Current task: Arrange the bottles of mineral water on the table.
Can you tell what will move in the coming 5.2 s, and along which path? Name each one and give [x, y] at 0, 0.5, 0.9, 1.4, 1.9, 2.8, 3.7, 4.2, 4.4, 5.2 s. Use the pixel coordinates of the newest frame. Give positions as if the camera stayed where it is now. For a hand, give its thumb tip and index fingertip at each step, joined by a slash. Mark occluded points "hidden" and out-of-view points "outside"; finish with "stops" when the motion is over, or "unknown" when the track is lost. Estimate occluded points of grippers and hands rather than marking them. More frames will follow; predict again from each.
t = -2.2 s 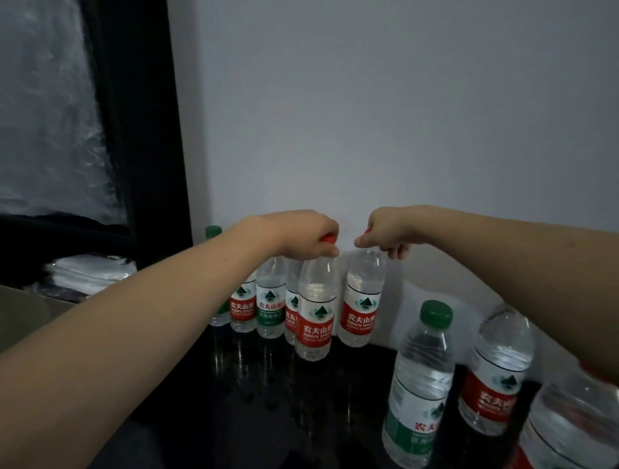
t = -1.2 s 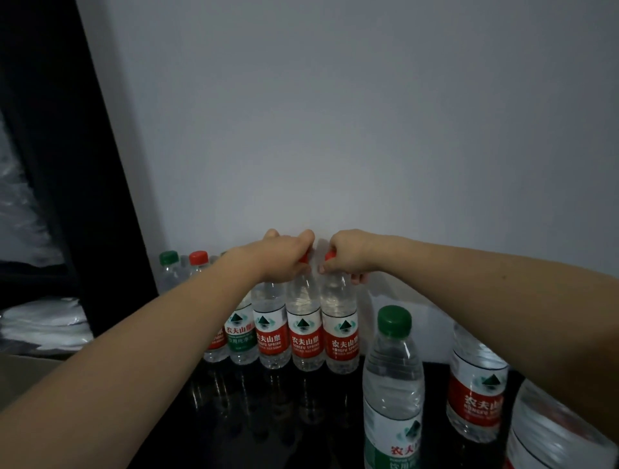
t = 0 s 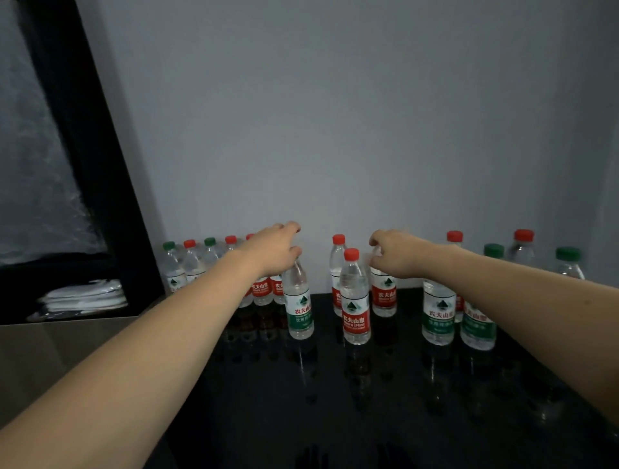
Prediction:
green-capped water bottle: [298, 302] [299, 298] [291, 251] [286, 223] [302, 259] [299, 270] [308, 274] stops
red-capped water bottle: [355, 298] [355, 298] [337, 228] [314, 187] [324, 232] [320, 267] [323, 274] stops
red-capped water bottle: [338, 274] [338, 274] [338, 274] [338, 274] [338, 274] [338, 274] [343, 278] [345, 268] [342, 268] [350, 268]
red-capped water bottle: [384, 288] [384, 288] [384, 288] [384, 288] [384, 288] [384, 288] [383, 277] [374, 264] [365, 262] [372, 262]
left hand: [301, 245]/[298, 224] [304, 256]/[291, 254] [295, 209]/[282, 206] [292, 185]/[282, 181] [309, 226]/[301, 222] [295, 236]/[294, 235] [350, 244]/[341, 239] [349, 232]/[343, 230] [344, 231]/[338, 228] [341, 222]/[333, 217]
right hand: [368, 258]/[370, 240] [338, 255]/[355, 258] [328, 185]/[348, 191] [304, 148]/[322, 150] [314, 203]/[327, 202] [309, 240]/[319, 238] [373, 249]/[388, 245] [365, 236]/[380, 236] [358, 234]/[372, 234] [375, 219]/[382, 205]

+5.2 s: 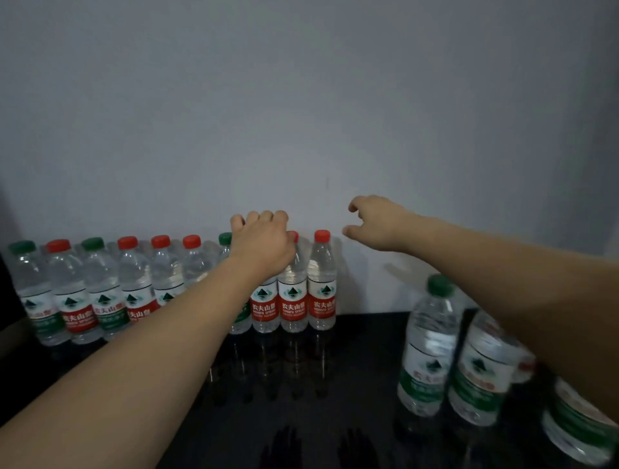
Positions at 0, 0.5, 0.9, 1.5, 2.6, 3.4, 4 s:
green-capped water bottle: [428, 346] [428, 346] [428, 348] [408, 360] [360, 239] [356, 281] [379, 296]
green-capped water bottle: [484, 367] [484, 367] [498, 361] [572, 399] [411, 231] [385, 278] [431, 290]
left hand: [292, 228]/[282, 220] [411, 268]/[386, 246] [459, 293]/[429, 272] [451, 269]/[415, 268] [368, 188]/[347, 189] [364, 236]/[347, 236] [383, 192]/[362, 171]
right hand: [342, 228]/[352, 207] [603, 274]/[580, 237] [478, 291]/[496, 289] [536, 296]/[560, 289] [398, 191]/[410, 182] [374, 242]/[383, 235] [484, 215]/[474, 179]

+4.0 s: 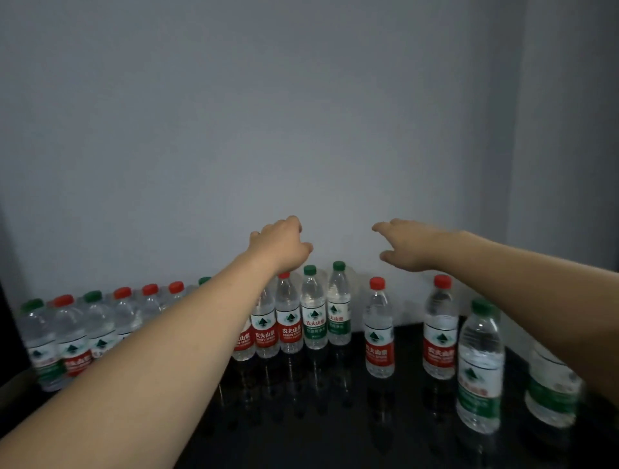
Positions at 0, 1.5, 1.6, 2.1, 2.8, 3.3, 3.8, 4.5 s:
red-capped water bottle: [379, 327] [370, 307] [365, 306] [361, 311] [361, 312] [380, 286] stops
red-capped water bottle: [441, 327] [412, 310] [408, 307] [389, 297] [383, 297] [392, 316] stops
green-capped water bottle: [554, 385] [554, 385] [554, 385] [554, 385] [554, 385] [554, 385] [554, 385] [550, 362]
left hand: [310, 241]/[298, 226] [372, 268]/[365, 267] [367, 267]/[360, 268] [362, 266]/[353, 261] [358, 268]/[351, 259] [363, 260]/[353, 249] [488, 298]/[469, 275] [490, 309]/[471, 305]
right hand: [379, 252]/[375, 226] [404, 277]/[419, 274] [400, 274]/[413, 271] [383, 267]/[394, 266] [384, 265]/[385, 262] [453, 248]/[442, 235] [543, 298]/[551, 286] [524, 296]/[548, 305]

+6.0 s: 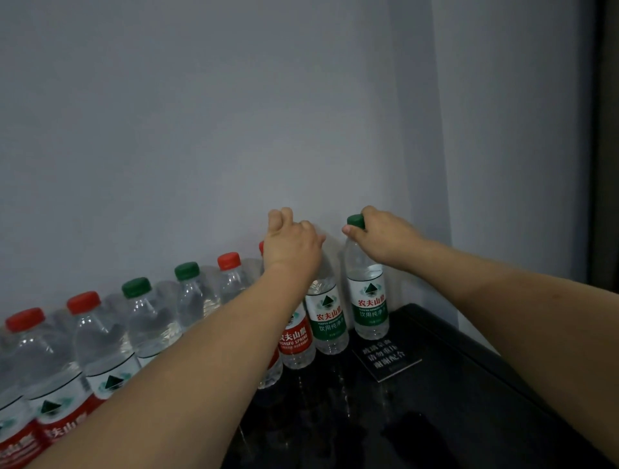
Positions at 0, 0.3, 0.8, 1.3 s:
green-capped water bottle: [367, 280] [358, 284] [355, 282] [354, 280]
right hand: [344, 224]/[363, 227] [331, 226]/[348, 227] [330, 227]/[348, 228] [338, 228]/[356, 223]

